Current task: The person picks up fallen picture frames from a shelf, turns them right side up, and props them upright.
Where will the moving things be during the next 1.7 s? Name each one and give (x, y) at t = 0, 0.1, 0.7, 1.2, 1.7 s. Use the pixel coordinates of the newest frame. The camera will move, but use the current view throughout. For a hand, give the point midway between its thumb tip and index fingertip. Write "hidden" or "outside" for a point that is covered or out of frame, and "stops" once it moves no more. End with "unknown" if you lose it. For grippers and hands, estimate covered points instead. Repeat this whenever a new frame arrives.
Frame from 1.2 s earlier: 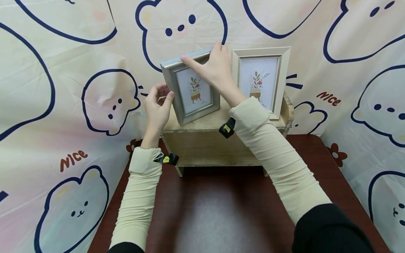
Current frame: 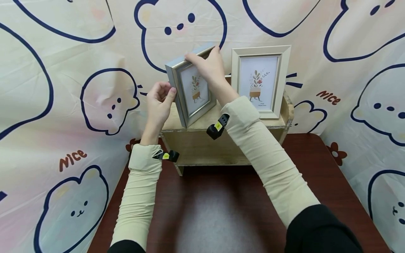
left hand: (170, 88) (171, 89) (175, 89) (177, 91) (183, 92)
right hand: (199, 47) (195, 50) (191, 54) (188, 56) (189, 58)

